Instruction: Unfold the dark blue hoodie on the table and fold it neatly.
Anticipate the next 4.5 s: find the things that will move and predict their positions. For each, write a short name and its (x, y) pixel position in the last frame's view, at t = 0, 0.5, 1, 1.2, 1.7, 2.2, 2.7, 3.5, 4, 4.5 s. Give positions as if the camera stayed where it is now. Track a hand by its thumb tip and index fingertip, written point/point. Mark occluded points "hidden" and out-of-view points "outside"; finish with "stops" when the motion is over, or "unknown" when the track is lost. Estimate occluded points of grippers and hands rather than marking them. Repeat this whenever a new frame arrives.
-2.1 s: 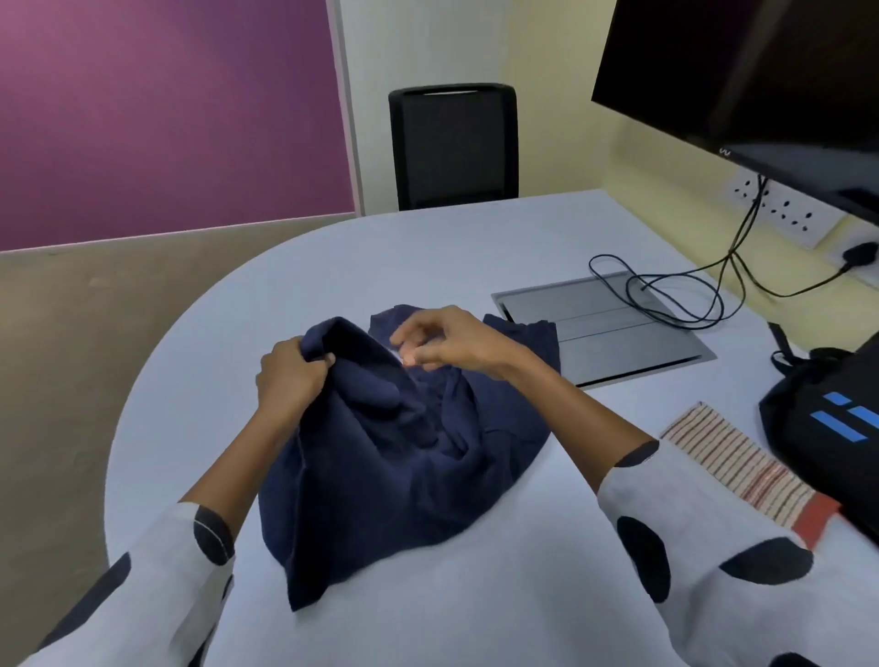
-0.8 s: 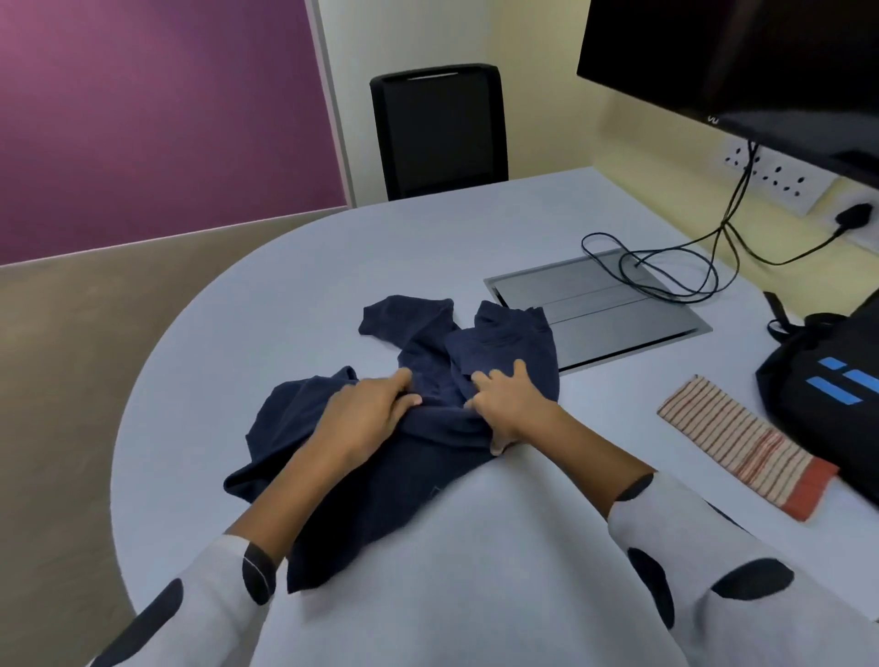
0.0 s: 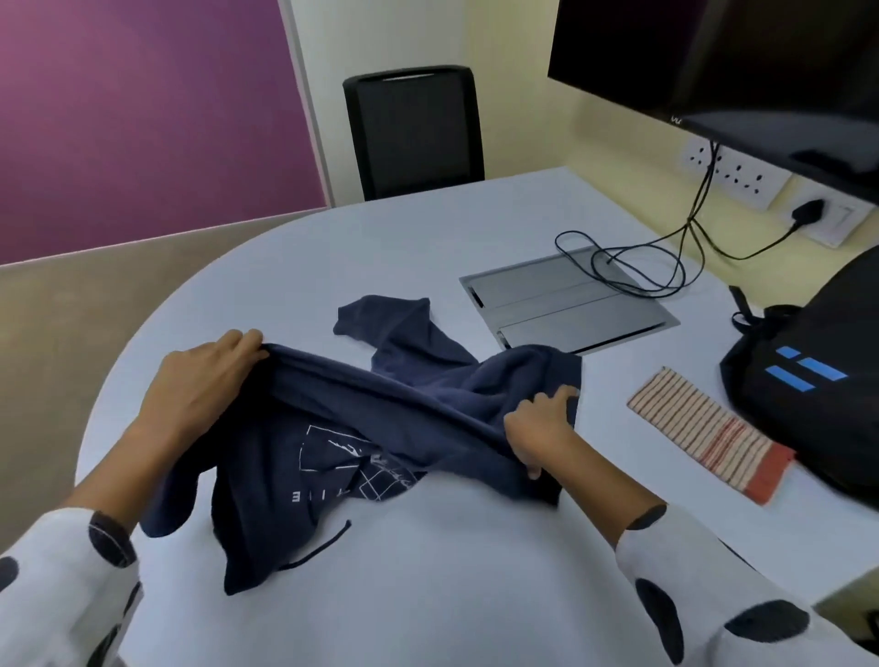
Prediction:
dark blue hoodie: (385, 413) (375, 445) (371, 440) (378, 440) (416, 439) (425, 425) (423, 415) (429, 415) (417, 420) (408, 379)
left hand: (252, 359)/(234, 363) (221, 371)/(213, 373) (215, 371)/(213, 379) (210, 390)/(200, 393) (461, 381)/(451, 346) (455, 348)/(454, 334) (452, 319)/(443, 351) (456, 314)/(465, 316) (447, 366)/(435, 354) (320, 388)/(322, 370)
right hand: (534, 468)/(527, 435) (503, 480)/(508, 474) (448, 451)/(464, 423) (465, 420)/(478, 397) (468, 339)/(480, 312) (454, 363)/(446, 329) (463, 326)/(472, 286) (475, 312)/(481, 273) (486, 320)/(477, 299) (610, 235)/(610, 227)

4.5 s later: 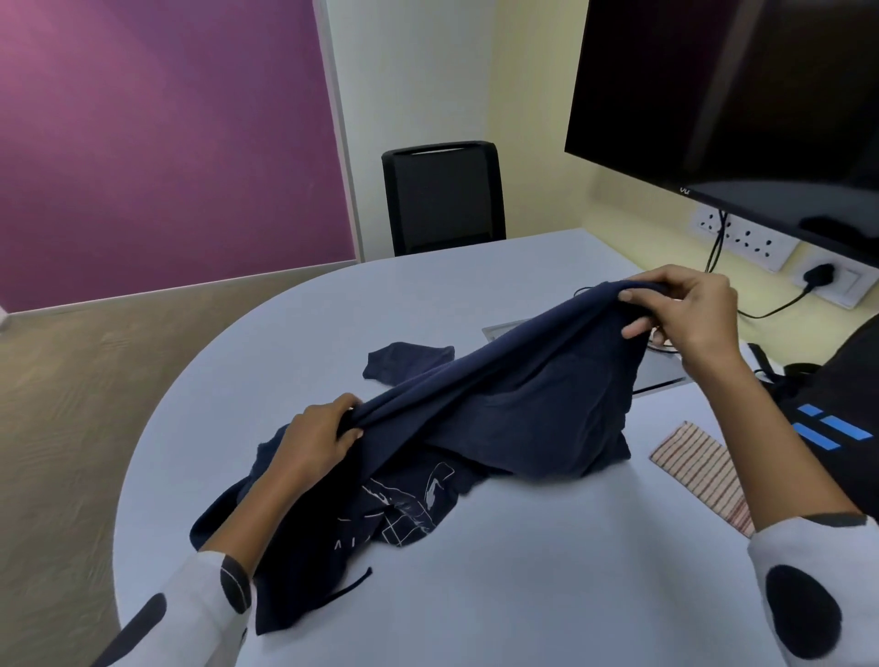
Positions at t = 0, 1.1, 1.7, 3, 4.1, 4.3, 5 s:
dark blue hoodie: (439, 419) (441, 378) (445, 274) (429, 277) (402, 414) (399, 410) (393, 328)
left hand: (356, 426)/(359, 409) (297, 310)/(273, 321) (283, 168)/(289, 168) (271, 247)/(279, 247) (364, 464)/(363, 465) (371, 453)/(373, 447) (376, 365)/(376, 364)
right hand: (624, 295)/(624, 289) (660, 249)/(663, 249) (641, 108)/(640, 110) (589, 199)/(596, 213) (480, 491)/(485, 484) (476, 469)/(475, 463) (460, 357)/(465, 354)

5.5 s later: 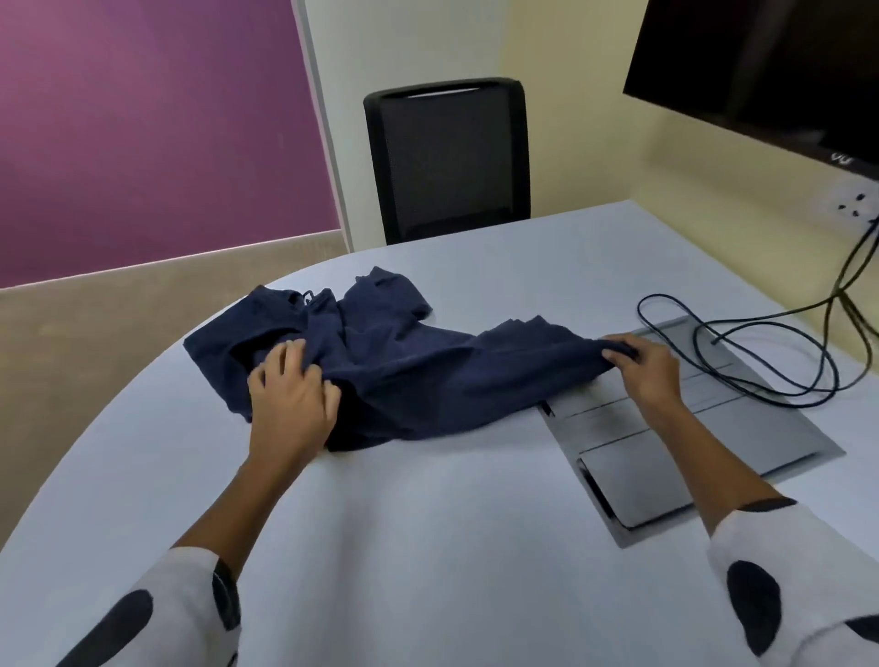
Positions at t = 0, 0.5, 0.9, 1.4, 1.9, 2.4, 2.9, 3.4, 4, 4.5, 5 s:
dark blue hoodie: (391, 371) (422, 527) (422, 622) (424, 626) (436, 608) (443, 602) (450, 587) (465, 587) (487, 554) (500, 548) (477, 578)
left hand: (330, 388)/(317, 399) outside outside outside outside outside outside outside outside/(673, 662) (526, 648)/(508, 588) outside
right hand: (612, 354)/(607, 342) outside/(714, 658) outside outside outside (665, 597)/(673, 615) (694, 533)/(706, 514) (614, 498)/(641, 462) (632, 522)/(660, 481) (542, 643)/(556, 568) outside/(609, 614)

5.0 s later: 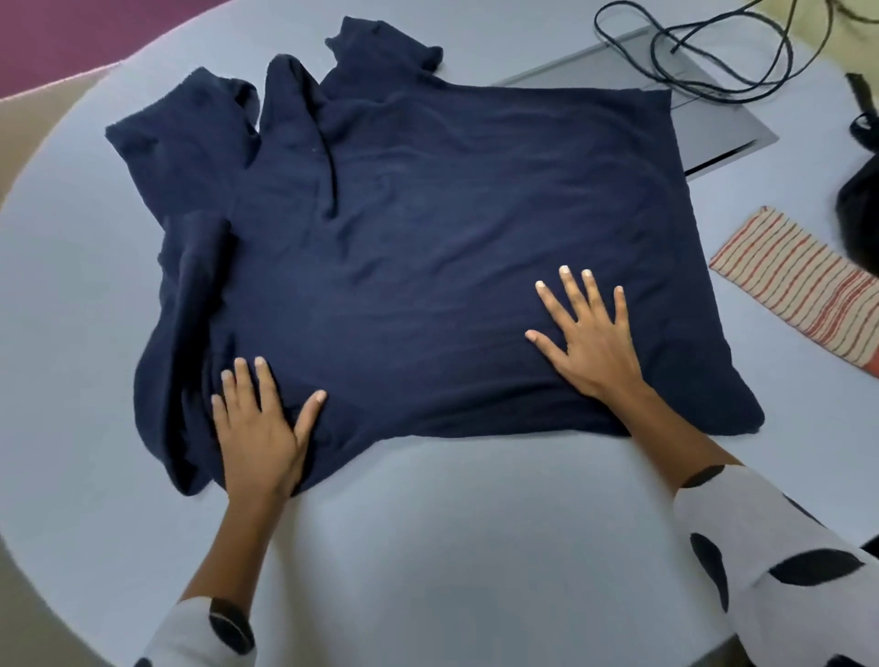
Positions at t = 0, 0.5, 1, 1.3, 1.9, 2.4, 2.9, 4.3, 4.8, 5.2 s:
dark blue hoodie: (426, 261) (418, 273) (412, 276) (417, 281) (406, 277) (390, 267) (371, 255) (392, 236) (398, 226) (396, 208)
left hand: (315, 397)/(258, 370) (253, 428)/(224, 404) (241, 457)/(226, 474) (226, 476)/(201, 510) (334, 322)/(330, 292) (293, 230)/(288, 212) (277, 210)/(246, 236) (314, 97)/(326, 92) (292, 92)/(294, 90) (351, 84)/(343, 67)
right hand: (534, 331)/(547, 285) (439, 369)/(461, 319) (365, 394)/(384, 349) (363, 408)/(372, 362) (355, 342)/(381, 299) (368, 255)/(384, 218) (385, 208)/(424, 212) (372, 168)/(366, 137) stops

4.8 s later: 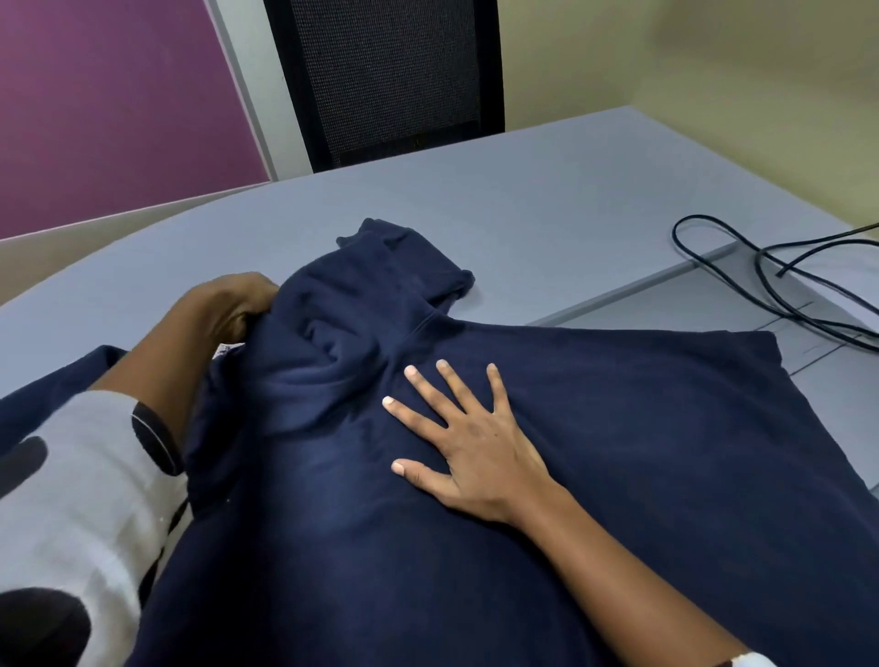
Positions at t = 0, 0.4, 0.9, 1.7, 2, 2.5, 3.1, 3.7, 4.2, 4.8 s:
dark blue hoodie: (426, 509) (430, 507) (423, 509) (410, 523) (410, 541) (430, 573) outside outside outside hidden
left hand: (286, 317)/(289, 318) (371, 317)/(363, 303) (248, 191)/(218, 178) (258, 336)/(243, 295) (349, 444)/(323, 386) (334, 503)/(286, 421) outside outside unknown
right hand: (396, 458)/(388, 392) (396, 456)/(393, 392) (396, 457)/(390, 389) (395, 461)/(388, 389) (393, 468)/(389, 391) (502, 421)/(517, 355) outside/(667, 624) outside outside unknown

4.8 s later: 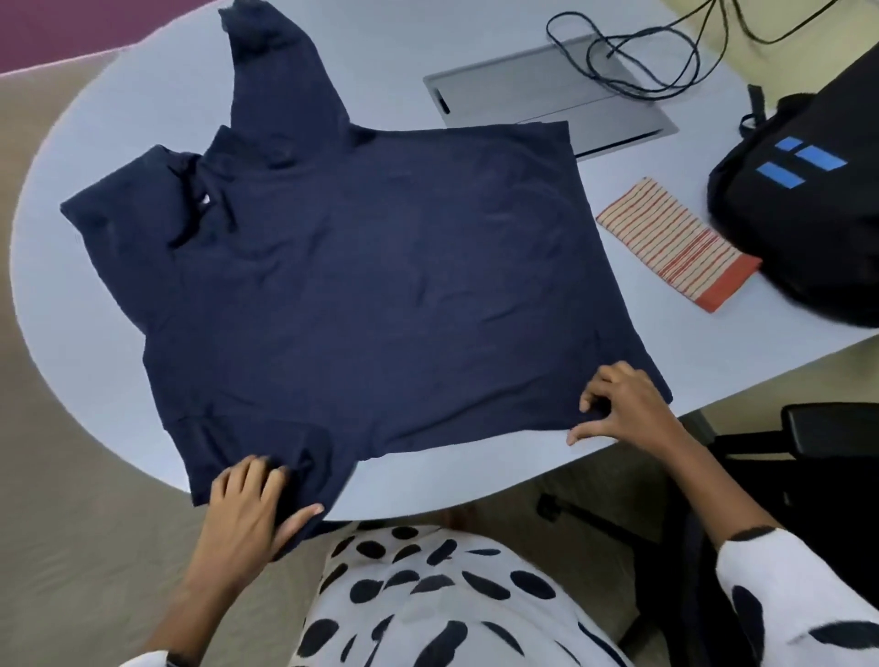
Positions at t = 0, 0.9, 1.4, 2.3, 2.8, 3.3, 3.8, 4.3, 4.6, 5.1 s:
dark blue hoodie: (371, 289) (351, 283) (343, 240) (349, 230) (344, 230) (347, 230) (354, 233) (355, 236) (358, 235) (350, 233)
left hand: (318, 501)/(277, 489) (248, 534)/(241, 498) (200, 324)/(178, 317) (192, 246)/(199, 237) (297, 299)/(282, 270) (300, 316)/(276, 280) (302, 313)/(277, 280) (300, 317)/(281, 290) (292, 326)/(278, 296) (304, 310)/(274, 277)
right hand: (564, 437)/(589, 417) (660, 363)/(648, 353) (624, 261)/(626, 252) (591, 216)/(598, 225) (585, 215)/(608, 212) (453, 274)/(478, 248) (582, 283)/(615, 279) (630, 290)/(628, 292) (640, 291)/(630, 288) (501, 245)/(523, 216)

